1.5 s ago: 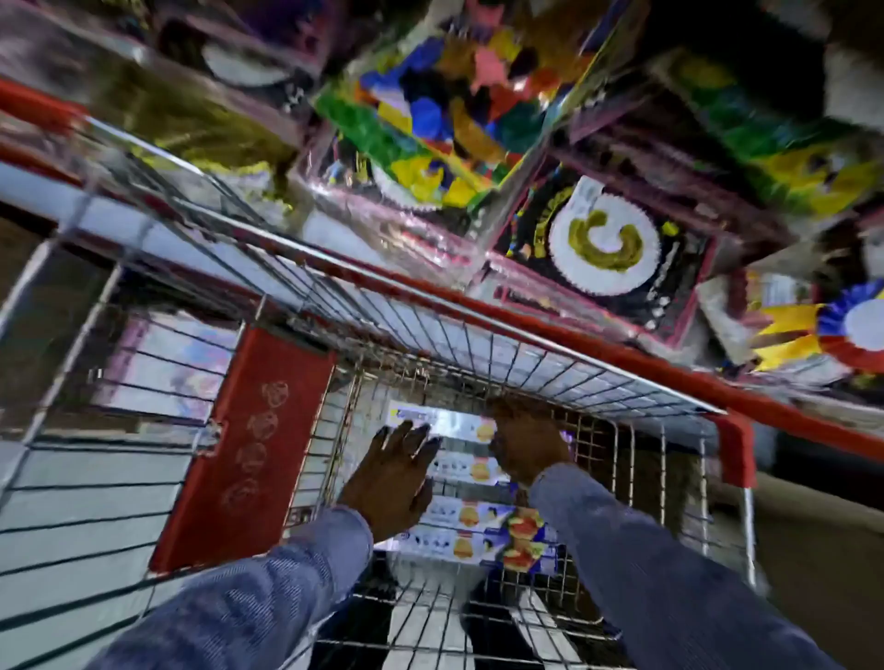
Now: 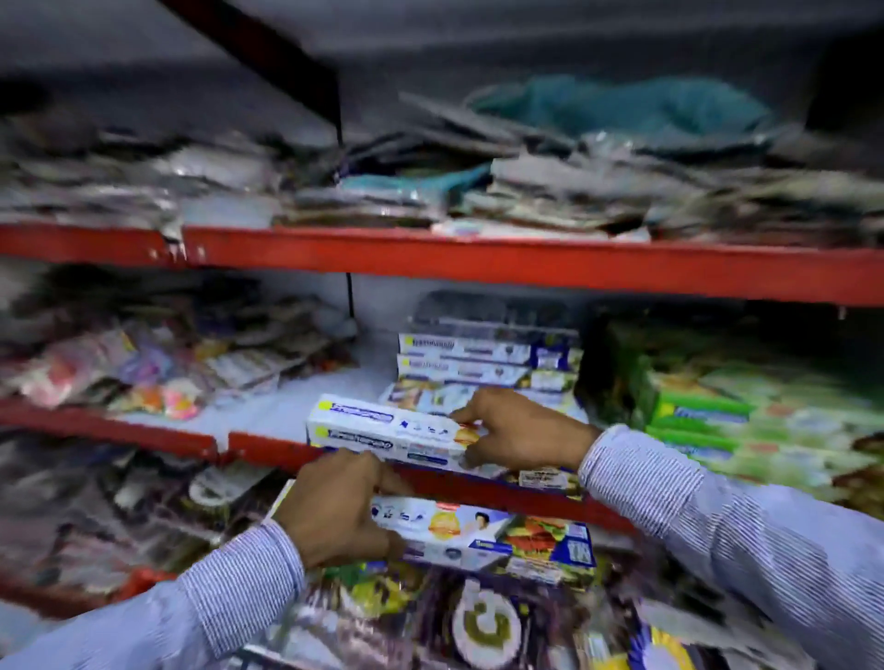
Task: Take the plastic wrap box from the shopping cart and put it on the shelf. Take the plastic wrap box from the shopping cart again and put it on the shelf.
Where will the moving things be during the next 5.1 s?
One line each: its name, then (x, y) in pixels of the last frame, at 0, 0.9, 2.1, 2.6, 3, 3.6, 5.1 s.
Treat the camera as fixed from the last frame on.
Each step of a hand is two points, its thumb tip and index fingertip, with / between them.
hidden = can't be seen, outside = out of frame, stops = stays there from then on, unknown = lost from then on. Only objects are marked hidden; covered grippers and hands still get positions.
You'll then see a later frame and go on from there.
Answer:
white and blue plastic wrap box: (431, 438) (478, 375) (482, 363) (487, 364) (487, 364) hidden hidden
white and blue plastic wrap box: (435, 532) (458, 427) (481, 385) (483, 382) (484, 397) stops
white and blue plastic wrap box: outside outside outside outside outside outside (417, 573)
left hand: (409, 548)/(423, 491) (437, 427)/(441, 397) (462, 390)/(467, 366) (459, 389)/(458, 356) (431, 587)/(415, 507) outside outside
right hand: (462, 456)/(474, 431) (488, 380)/(488, 366) (492, 375)/(498, 365) (499, 376)/(506, 359) (478, 551)/(494, 486) outside (437, 593)/(463, 571)

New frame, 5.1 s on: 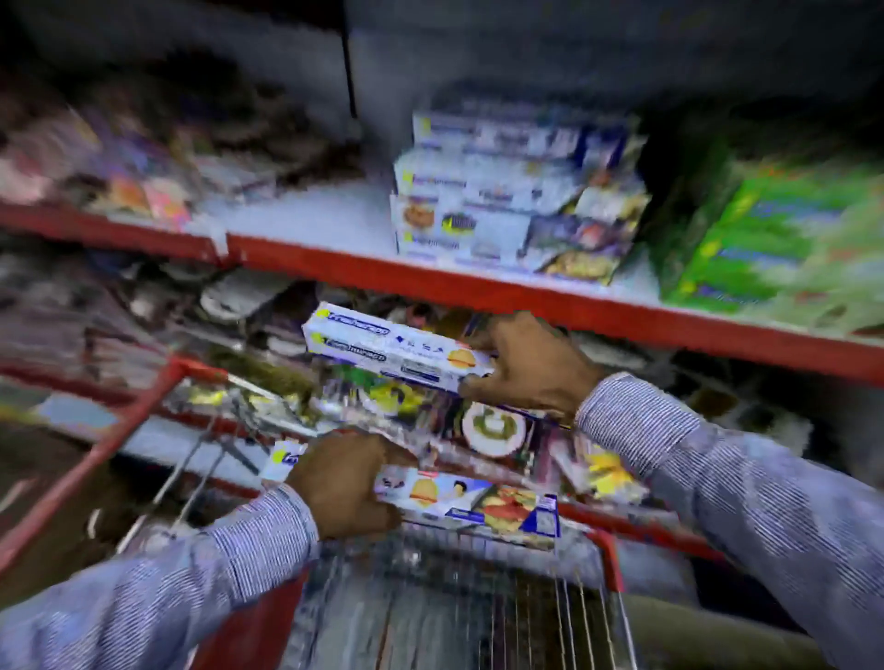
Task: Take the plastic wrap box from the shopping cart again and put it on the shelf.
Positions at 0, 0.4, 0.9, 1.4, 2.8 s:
white and blue plastic wrap box: (435, 362) (490, 147) (515, 143) (522, 126) (526, 118)
white and blue plastic wrap box: (412, 496) (465, 271) (493, 205) (504, 151) (522, 145)
left hand: (405, 515)/(411, 465) (448, 292)/(464, 244) (475, 220)/(486, 185) (493, 164)/(505, 135) (499, 173)/(499, 115)
right hand: (455, 383)/(481, 370) (523, 172)/(531, 167) (540, 151)/(532, 129) (553, 118)/(551, 124) (548, 176)/(576, 116)

